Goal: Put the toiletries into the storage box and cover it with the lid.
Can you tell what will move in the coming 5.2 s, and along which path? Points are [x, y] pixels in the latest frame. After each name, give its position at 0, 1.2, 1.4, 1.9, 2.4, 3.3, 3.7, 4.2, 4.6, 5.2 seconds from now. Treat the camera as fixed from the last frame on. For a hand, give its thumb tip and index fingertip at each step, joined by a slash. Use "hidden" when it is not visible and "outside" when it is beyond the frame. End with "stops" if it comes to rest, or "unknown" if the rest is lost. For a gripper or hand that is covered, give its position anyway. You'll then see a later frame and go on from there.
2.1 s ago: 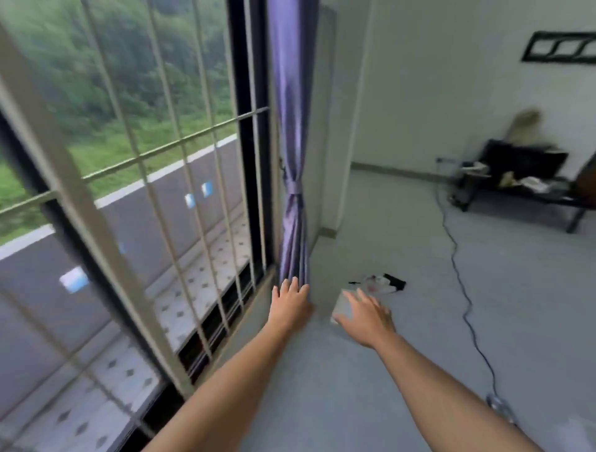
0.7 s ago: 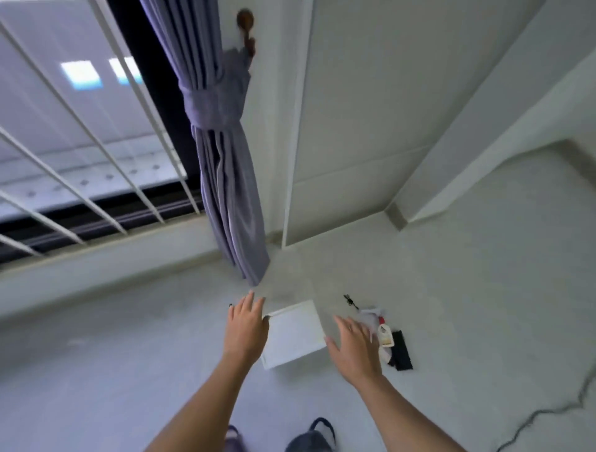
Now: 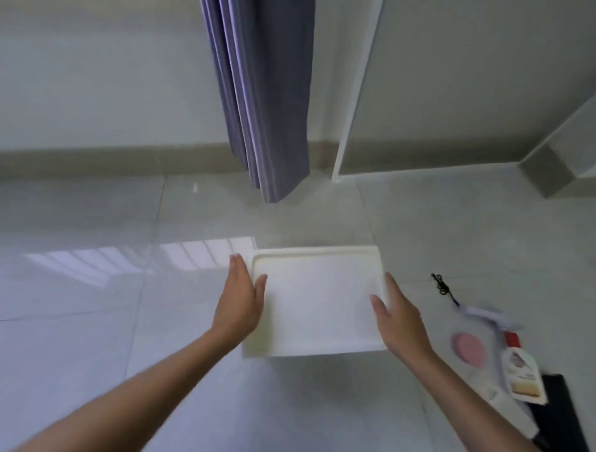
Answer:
white plastic lid: [317, 301] [128, 349] [138, 385] [145, 400] [155, 396] stops
lavender handheld device with black cord: [489, 316] [489, 316] [489, 316] [489, 316] [489, 316] [503, 321] [500, 292] [339, 278] [316, 296] [325, 297]
white bottle with red cap: [521, 372] [521, 372] [521, 372] [521, 372] [521, 372] [513, 358] [519, 328] [377, 292] [348, 311] [342, 304]
left hand: [262, 275]/[238, 254] [44, 377]/[30, 367] [69, 413]/[56, 406] [87, 403]/[72, 398] [320, 248]/[318, 219] [477, 319]/[490, 306] [481, 303]/[476, 293] [351, 289]/[336, 290] [325, 318]/[320, 285] [331, 310]/[315, 305]
right hand: [374, 297]/[389, 274] [174, 315]/[186, 297] [186, 347]/[194, 331] [184, 378]/[201, 341] [397, 315]/[388, 305] [500, 367]/[526, 347] [501, 333]/[538, 308] [361, 296]/[377, 258] [339, 310]/[343, 291] [344, 295]/[350, 278]

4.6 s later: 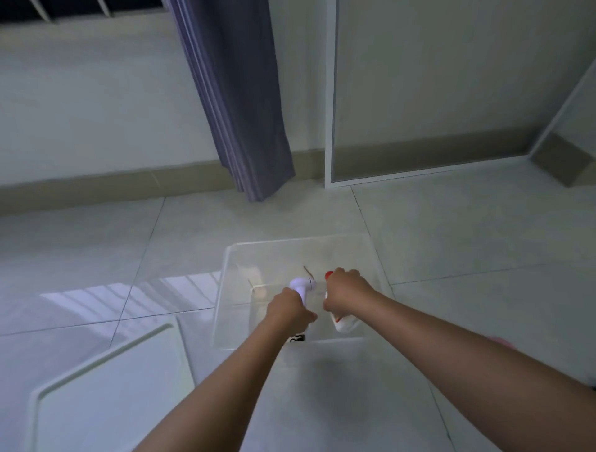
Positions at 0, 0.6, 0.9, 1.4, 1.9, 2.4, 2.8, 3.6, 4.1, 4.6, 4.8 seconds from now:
lavender handheld device with black cord: [300, 290] [314, 295] [317, 301] [317, 292] stops
pale pink tube with black cap: [549, 427] [549, 427] [549, 427] [549, 427] outside [568, 439] [365, 239] [273, 298] [273, 297] [272, 312] [271, 312]
black flat pouch: [593, 389] [593, 389] [593, 389] outside outside outside [428, 258] [297, 308] stops
left hand: [312, 316]/[308, 282] [322, 310]/[305, 307] [320, 309]/[307, 303] [349, 259]/[340, 245] [557, 429]/outside outside/[541, 409] [389, 268]/[348, 254] [272, 309]/[269, 297] [268, 309]/[264, 300] [257, 328]/[276, 285] [253, 329]/[276, 281]
right hand: [328, 306]/[334, 287] [336, 292]/[343, 275] [343, 313]/[339, 287] [392, 253]/[390, 237] outside outside [408, 241]/[442, 199] [284, 299]/[292, 269] [293, 303]/[294, 287] [302, 323]/[289, 283] [302, 326]/[293, 285]

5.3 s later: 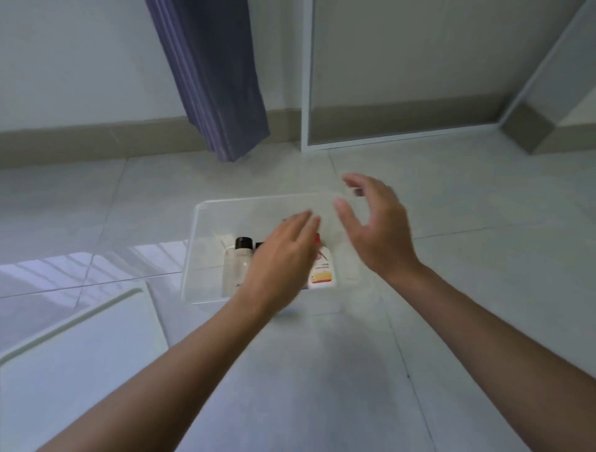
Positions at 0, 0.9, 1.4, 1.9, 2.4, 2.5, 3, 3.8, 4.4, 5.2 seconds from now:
white plastic lid: [76, 365] [76, 365] [76, 365] [76, 365] [76, 365] [76, 365] [76, 365] [47, 371] [207, 209] [269, 247]
round pink case: [448, 288] [429, 260] [289, 217] [254, 251] [239, 253] [228, 277] stops
left hand: [318, 239]/[315, 215] [339, 264]/[343, 239] [201, 228]/[190, 210] [205, 228]/[195, 210] [205, 229]/[195, 211] [199, 219]/[187, 199] [31, 324]/outside outside [138, 191]/[146, 201] [188, 251]/[193, 236]
right hand: [340, 198]/[347, 174] [416, 267]/[439, 246] [282, 230]/[294, 191] [255, 264]/[259, 243] [237, 246]/[248, 220] [216, 228]/[233, 202] [90, 369]/[110, 310] [92, 369]/[129, 313] [277, 212]/[292, 185] [359, 268]/[354, 235]

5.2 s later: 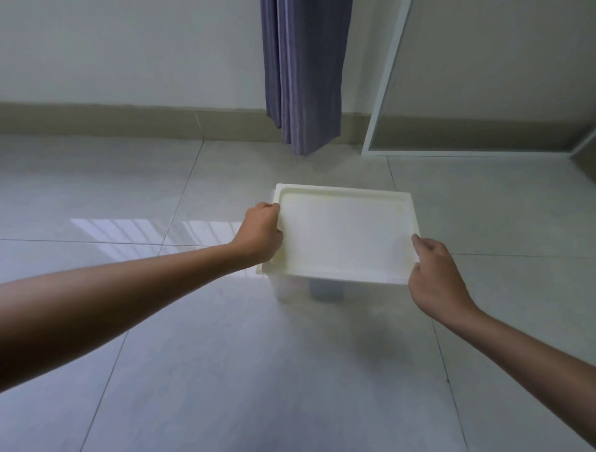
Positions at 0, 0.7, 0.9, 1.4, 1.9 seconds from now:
white plastic lid: [341, 234] [345, 231] [344, 224] [349, 155] [348, 136]
clear plastic storage box: [335, 289] [347, 284] [345, 271] [347, 194] [345, 164]
left hand: [268, 227]/[271, 215] [298, 290]/[307, 245] [289, 269]/[304, 245] [302, 196]/[314, 173] [305, 172]/[310, 147]
right hand: [421, 267]/[418, 237] [381, 288]/[386, 250] [385, 273]/[388, 243] [386, 192]/[385, 169] [385, 183]/[393, 152]

